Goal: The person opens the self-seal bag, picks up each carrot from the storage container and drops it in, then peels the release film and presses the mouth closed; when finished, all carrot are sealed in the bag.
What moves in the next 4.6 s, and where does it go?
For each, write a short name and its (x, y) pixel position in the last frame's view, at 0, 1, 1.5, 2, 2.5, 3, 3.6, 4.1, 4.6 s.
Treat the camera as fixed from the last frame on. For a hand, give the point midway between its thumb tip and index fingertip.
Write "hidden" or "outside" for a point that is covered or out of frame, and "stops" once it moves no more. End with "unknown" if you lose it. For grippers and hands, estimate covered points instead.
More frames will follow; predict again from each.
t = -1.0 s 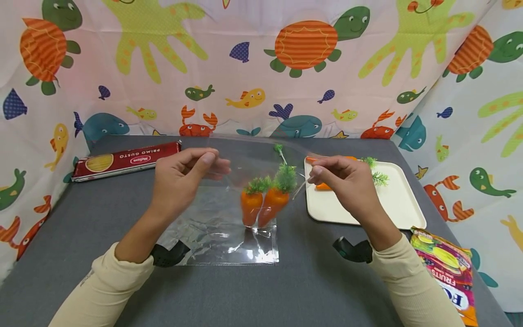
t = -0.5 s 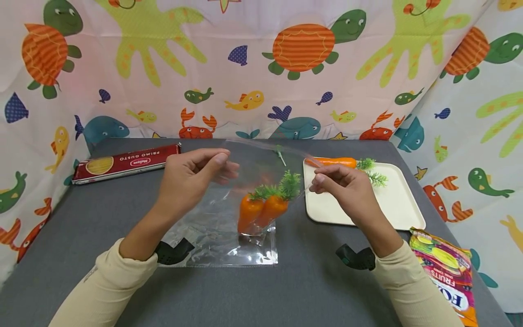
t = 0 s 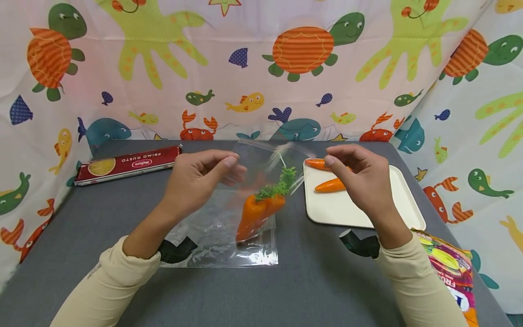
left hand: (241, 162) (252, 168) (252, 168) (254, 171) (254, 171) (253, 164) stops
right hand: (326, 157) (270, 146) (259, 150) (259, 155) (261, 150) (266, 151) (264, 149) (260, 154) (263, 157)

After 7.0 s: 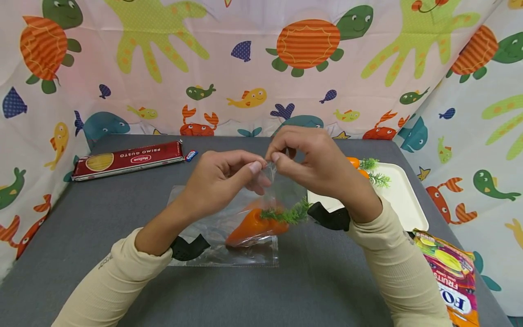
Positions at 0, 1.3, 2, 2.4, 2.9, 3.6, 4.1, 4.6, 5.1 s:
right hand: (275, 158) (272, 154) (271, 157) (275, 153) (279, 150) (284, 147) (278, 154) (275, 147) (285, 138)

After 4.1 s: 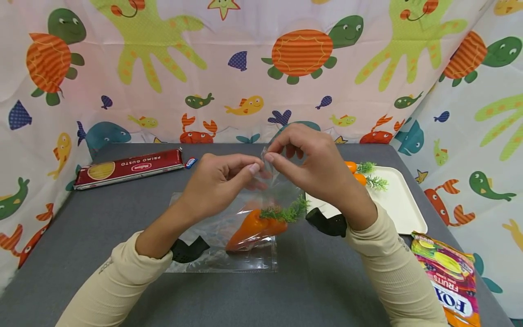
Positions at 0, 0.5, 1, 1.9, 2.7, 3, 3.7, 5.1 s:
thin clear release film strip: hidden hidden (272, 156) (281, 150) (304, 146) (312, 147) (336, 152) (378, 161)
left hand: (264, 170) (264, 171) (263, 171) (257, 163) (248, 161) (244, 160) (241, 159) (235, 157)
right hand: (272, 158) (269, 151) (278, 142) (293, 132) (322, 127) (335, 130) (366, 135) (431, 144)

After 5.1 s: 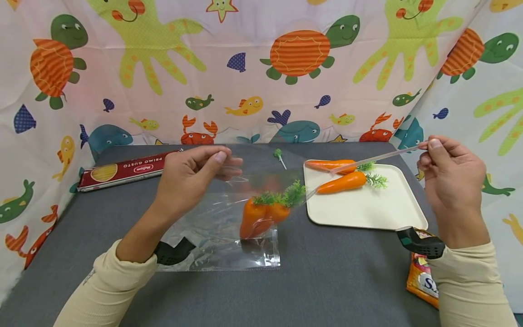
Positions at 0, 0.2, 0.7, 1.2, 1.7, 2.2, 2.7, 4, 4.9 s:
clear self-seal bag with two carrots: (255, 195) (256, 193) (252, 192) (228, 195) (238, 195) (238, 195) (241, 198) (240, 198) (250, 195)
thin clear release film strip: (376, 158) (377, 160) (376, 160) (375, 193) (350, 233) (342, 262) (339, 268) stops
left hand: (234, 156) (233, 156) (230, 155) (227, 153) (228, 152) (230, 153) (231, 155) (230, 157) (217, 154)
right hand: (427, 141) (432, 141) (433, 144) (409, 161) (366, 198) (347, 219) (343, 223) (296, 184) (307, 177)

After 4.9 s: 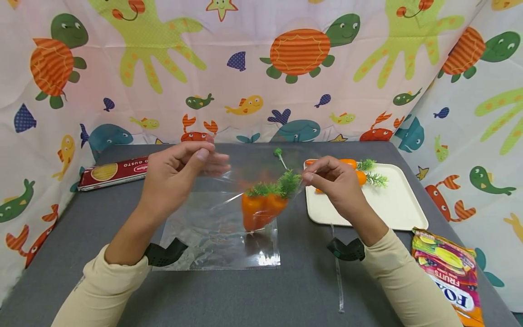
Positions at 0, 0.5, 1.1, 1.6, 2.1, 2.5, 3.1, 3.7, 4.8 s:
left hand: (217, 153) (210, 156) (212, 162) (207, 159) (204, 164) (207, 162) (206, 157) (215, 171) (231, 177)
right hand: (307, 176) (307, 170) (306, 164) (305, 165) (308, 169) (307, 168) (308, 166) (309, 165) (284, 174)

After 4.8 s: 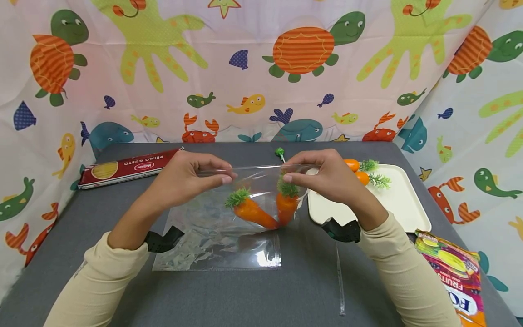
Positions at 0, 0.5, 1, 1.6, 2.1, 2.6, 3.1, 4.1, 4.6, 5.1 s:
clear self-seal bag with two carrots: (253, 201) (252, 201) (251, 200) (247, 197) (243, 192) (221, 192) (182, 197) (116, 219) (110, 226) (114, 226)
left hand: (233, 177) (229, 176) (221, 176) (235, 197) (232, 189) (208, 177) (163, 177) (100, 197) (97, 207) (87, 193)
right hand: (286, 175) (295, 171) (299, 169) (295, 175) (275, 205) (256, 204) (213, 210) (159, 226) (155, 233) (179, 227)

